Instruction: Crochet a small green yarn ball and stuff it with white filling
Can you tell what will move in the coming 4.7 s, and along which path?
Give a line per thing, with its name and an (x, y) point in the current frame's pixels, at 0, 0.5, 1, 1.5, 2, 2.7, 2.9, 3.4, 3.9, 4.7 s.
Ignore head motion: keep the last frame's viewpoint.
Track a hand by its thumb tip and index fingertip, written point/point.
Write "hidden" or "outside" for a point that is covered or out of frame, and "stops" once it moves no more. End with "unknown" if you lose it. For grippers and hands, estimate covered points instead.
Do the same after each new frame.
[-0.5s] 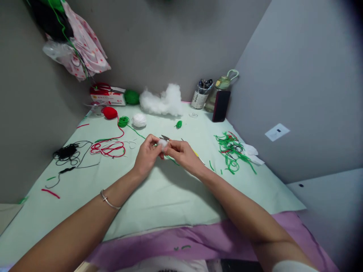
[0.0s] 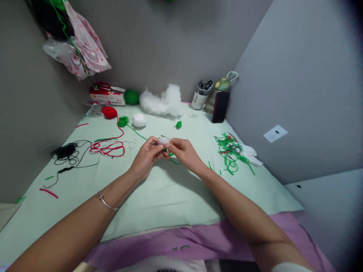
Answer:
small green crocheted ball: (164, 148) (157, 144) (165, 143) (161, 144) (162, 142) (159, 146) (159, 146) (164, 144) (159, 147) hidden
small wad of white filling: (164, 141) (161, 146) (164, 149) (161, 150) (162, 150) (155, 149) (155, 149) (160, 149) hidden hidden
left hand: (168, 145)/(162, 145) (169, 146)/(161, 143) (167, 144)/(168, 139) (164, 144)/(159, 140) (165, 144)/(162, 140) (160, 143)/(157, 141) (161, 145)/(156, 143) (165, 143)/(161, 143) (163, 146)/(156, 145) (165, 146)/(161, 143)
right hand: (164, 145)/(171, 154) (161, 143)/(167, 154) (164, 144)/(172, 153) (163, 148)/(164, 157) (163, 145)/(168, 154) (159, 148)/(165, 156) (161, 148)/(166, 146) (162, 147)/(173, 155) (161, 152)/(162, 160) (160, 151)/(164, 159)

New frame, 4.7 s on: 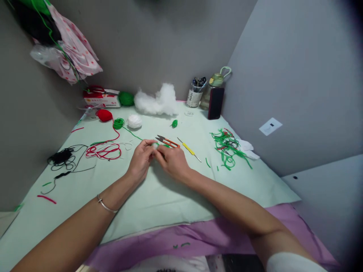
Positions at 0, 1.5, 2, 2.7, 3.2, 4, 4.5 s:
small wad of white filling: hidden hidden (155, 150) (158, 144) (149, 144) (155, 149) (160, 147)
left hand: (160, 146)/(156, 142) (159, 144)/(154, 140) (160, 145)/(157, 141) (161, 142)/(161, 139) (154, 141)/(150, 137) (160, 146)/(157, 143) (163, 146)/(164, 143)
right hand: (156, 151)/(160, 158) (157, 144)/(161, 147) (158, 151)/(158, 155) (160, 143)/(164, 153) (152, 155)/(152, 164) (159, 149)/(151, 143) (162, 146)/(155, 142)

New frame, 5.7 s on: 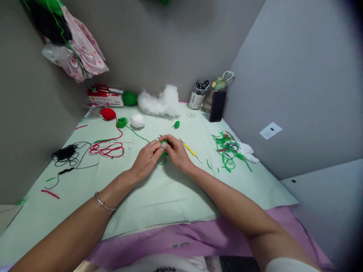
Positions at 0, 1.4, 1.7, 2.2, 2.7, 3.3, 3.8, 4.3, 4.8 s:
small green crocheted ball: (164, 144) (163, 142) (167, 142) (165, 141) (165, 144) (163, 145) (160, 141) (157, 143) (155, 147)
left hand: (163, 148)/(157, 155) (162, 143)/(159, 155) (168, 151)/(164, 159) (166, 150)/(164, 157) (169, 153)/(164, 162) (164, 143)/(167, 139) (158, 136)/(157, 135) (164, 143)/(162, 140) (161, 148)/(157, 144)
right hand: (164, 146)/(158, 143) (160, 142)/(158, 138) (165, 145)/(161, 141) (164, 142)/(158, 139) (164, 145)/(160, 143) (159, 147)/(159, 144) (159, 147)/(159, 144) (172, 131)/(171, 137) (159, 152)/(159, 159)

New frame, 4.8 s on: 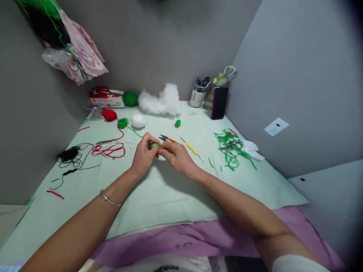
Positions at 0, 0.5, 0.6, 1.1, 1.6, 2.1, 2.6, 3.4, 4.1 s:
small green crocheted ball: (155, 147) (161, 144) (160, 146) (160, 147) (159, 146) (156, 141) (161, 142) (162, 148) (161, 149)
right hand: (159, 151)/(159, 158) (161, 145)/(168, 150) (161, 145)/(166, 151) (161, 148)/(166, 150) (162, 151)/(161, 157) (163, 140)/(169, 149) (164, 144)/(169, 149) (163, 149)/(166, 154) (163, 150)/(164, 158)

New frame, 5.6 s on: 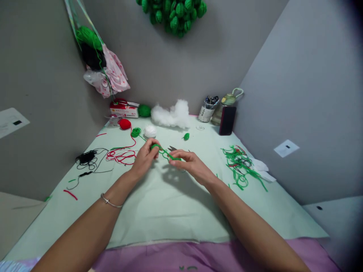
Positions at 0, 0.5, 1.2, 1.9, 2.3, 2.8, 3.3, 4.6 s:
small green crocheted ball: (155, 147) (150, 145) (143, 143) (171, 158) (173, 160) (172, 161) (172, 162) (181, 164)
yellow crochet hook: (200, 163) (200, 163) (200, 164) (202, 145) (203, 145) (203, 147) (205, 148) (201, 164)
coiled green yarn strand: (172, 158) (172, 188) stops
right hand: (170, 161)/(169, 162) (197, 210)/(190, 216) (201, 162)/(199, 169) (198, 145)/(200, 144) (199, 145)/(203, 144) (198, 149)/(201, 148) (200, 149)/(203, 147) (187, 162)/(177, 155)

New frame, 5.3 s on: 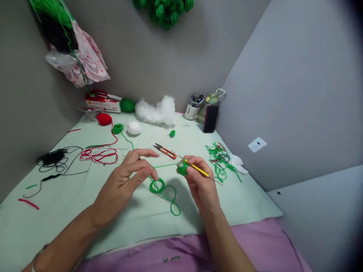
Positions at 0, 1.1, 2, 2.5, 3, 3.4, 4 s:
small green crocheted ball: (182, 168) (175, 171) (184, 174) (183, 171) (177, 172) (172, 173) (170, 181)
yellow crochet hook: (199, 170) (191, 176) (202, 176) (199, 175) (193, 178) (198, 188) (204, 185)
left hand: (154, 167)/(157, 185) (175, 177)/(165, 145) (166, 142)/(158, 169) (176, 177)/(173, 171) (179, 175)/(183, 154) (175, 179)/(170, 146) (175, 187)/(167, 146)
right hand: (186, 167)/(188, 165) (182, 168)/(183, 167) (192, 170)/(192, 170) (191, 167)/(191, 167) (185, 168)/(183, 163) (188, 175)/(183, 168) (187, 176)/(184, 173)

